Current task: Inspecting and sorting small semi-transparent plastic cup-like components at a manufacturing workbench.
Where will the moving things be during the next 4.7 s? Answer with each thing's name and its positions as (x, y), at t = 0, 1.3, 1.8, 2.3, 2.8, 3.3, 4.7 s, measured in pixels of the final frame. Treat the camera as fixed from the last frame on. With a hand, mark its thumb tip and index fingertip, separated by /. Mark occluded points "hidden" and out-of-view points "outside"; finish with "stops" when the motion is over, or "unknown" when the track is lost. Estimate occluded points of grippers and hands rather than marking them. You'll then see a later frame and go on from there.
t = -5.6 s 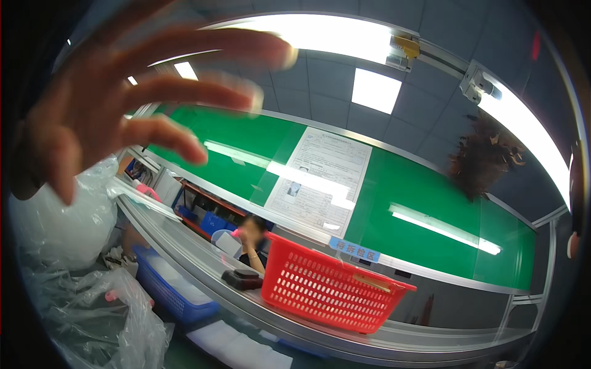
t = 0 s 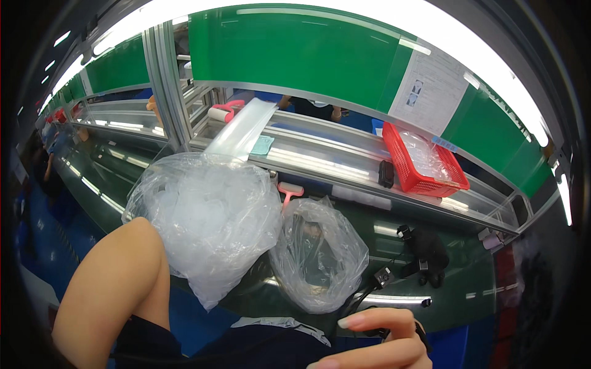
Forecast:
translucent plastic cup: hidden hidden hidden hidden (189, 211) (256, 259) (308, 263)
right hand: outside (498, 355)/(537, 318) (292, 259)/(286, 243) (256, 247)/(248, 231) (263, 247)/(257, 231) (273, 252)/(253, 247) (318, 286)/(328, 254)

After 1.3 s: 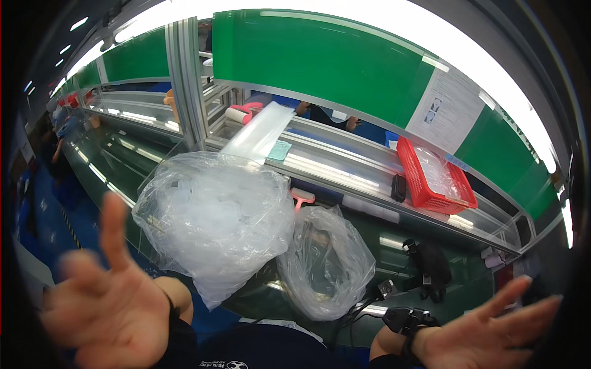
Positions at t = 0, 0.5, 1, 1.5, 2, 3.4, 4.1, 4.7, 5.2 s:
translucent plastic cup: hidden hidden hidden (208, 208) (276, 263) (328, 272) (328, 274) (313, 276) (310, 274)
left hand: (106, 339)/(135, 301) (263, 282)/(272, 261) (216, 224)/(210, 202) (216, 214)/(209, 205) (269, 275)/(275, 264) (310, 254)/(319, 250) (324, 252)/(332, 237) (331, 289)/(320, 245) (294, 249)/(311, 254)

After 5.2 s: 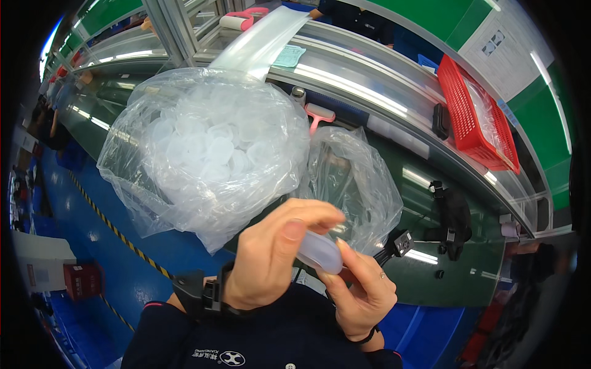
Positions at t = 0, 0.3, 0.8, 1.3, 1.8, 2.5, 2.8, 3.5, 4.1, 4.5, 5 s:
translucent plastic cup: (319, 252) (317, 270) (337, 269) (333, 268) (324, 273) (314, 259) (357, 229) (341, 222) (322, 214) stops
translucent plastic cup: hidden hidden hidden hidden hidden hidden hidden (256, 203) (301, 262) (309, 269) (317, 266)
left hand: (293, 216)/(323, 217) (265, 266)/(280, 253) (318, 311)/(320, 236) (294, 265)/(295, 214) (309, 294)/(313, 233) (328, 259)/(319, 230) (212, 160)/(211, 147) (231, 185)/(242, 158) (286, 297)/(285, 218) (298, 305)/(292, 226) (276, 293)/(280, 228)
right hand: (318, 273)/(338, 245) (323, 294)/(348, 253) (348, 291)/(371, 234) (335, 291)/(377, 222) (329, 300)/(374, 226) (320, 286)/(343, 233) (368, 221)/(365, 210) (319, 243)/(327, 203) (328, 279)/(327, 234) (338, 285)/(336, 244) (342, 282)/(339, 240)

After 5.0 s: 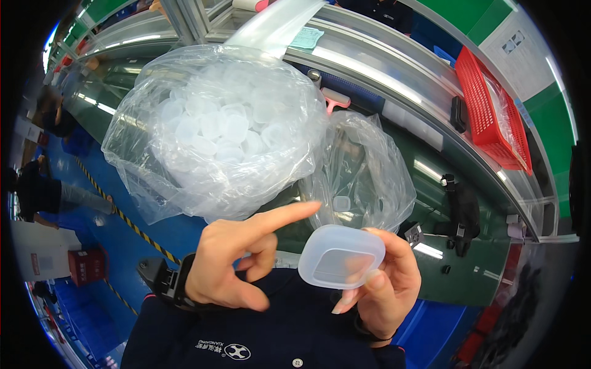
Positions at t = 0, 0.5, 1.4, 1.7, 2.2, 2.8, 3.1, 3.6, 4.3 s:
translucent plastic cup: (342, 257) (336, 266) (337, 266) (338, 257) (355, 262) (359, 280) (357, 296) (350, 301) (350, 302)
translucent plastic cup: hidden hidden hidden hidden hidden (318, 217) (343, 252) (333, 246) (343, 253)
left hand: (297, 287)/(304, 215) (314, 275)/(327, 226) (320, 296)/(319, 224) (328, 242)/(336, 214) (237, 149)/(238, 128) (293, 248)/(302, 175) (309, 287)/(328, 213) (311, 268)/(330, 280) (309, 284)/(316, 202)
right hand: (367, 276)/(366, 231) (356, 278)/(364, 233) (341, 296)/(387, 237) (338, 290)/(382, 237) (355, 290)/(414, 226) (363, 259)/(365, 214) (353, 272)/(368, 229) (356, 274)/(371, 213) (351, 284)/(383, 222)

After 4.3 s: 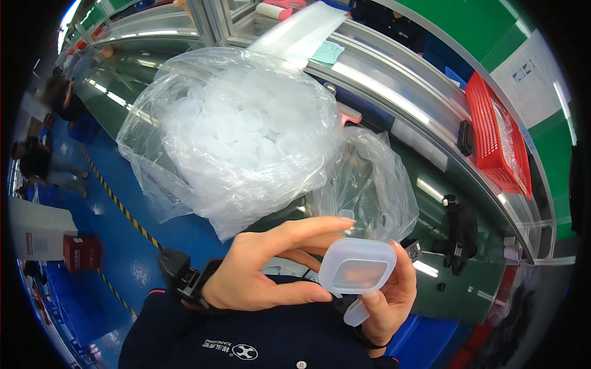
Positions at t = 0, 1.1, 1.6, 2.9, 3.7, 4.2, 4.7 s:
translucent plastic cup: (357, 312) (355, 302) (361, 316) (354, 314) (349, 221) hidden hidden
translucent plastic cup: (357, 267) (355, 258) (364, 273) (354, 279) hidden hidden hidden
translucent plastic cup: hidden hidden hidden hidden hidden (252, 141) (346, 256)
left hand: (327, 293)/(338, 219) (330, 285)/(341, 218) (344, 301)/(347, 237) (340, 289)/(342, 252) (244, 159)/(246, 141) (263, 153)/(268, 126) (313, 265)/(336, 262)
right hand: (361, 296)/(393, 241) (364, 281)/(377, 232) (375, 297)/(383, 248) (345, 307)/(382, 266) (375, 211)/(382, 200) (380, 216)/(386, 201) (360, 276)/(360, 236)

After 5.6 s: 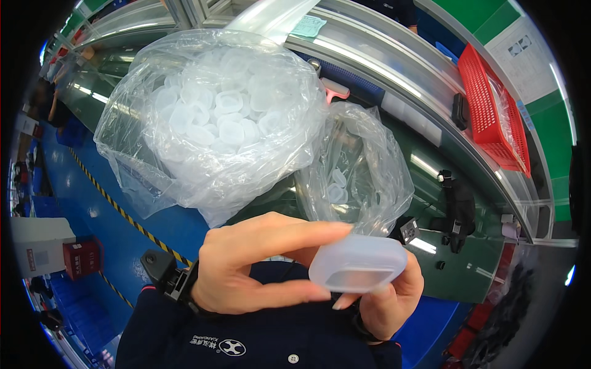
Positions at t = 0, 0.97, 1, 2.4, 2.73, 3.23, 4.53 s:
translucent plastic cup: (357, 264) (341, 260) (342, 258) (353, 293) (354, 302) (357, 303) (363, 243)
translucent plastic cup: hidden hidden hidden (349, 245) (342, 258) (350, 266) (360, 201)
left hand: (332, 290)/(335, 226) (241, 132)/(242, 116) (235, 132)/(236, 117) (322, 274)/(351, 224) (312, 259)/(320, 217) (317, 320)/(326, 228) (233, 130)/(234, 112)
right hand: (373, 301)/(382, 243) (355, 281)/(392, 209) (357, 279)/(390, 209) (359, 275)/(354, 229) (355, 283)/(386, 212) (374, 294)/(388, 228) (360, 219)/(378, 190)

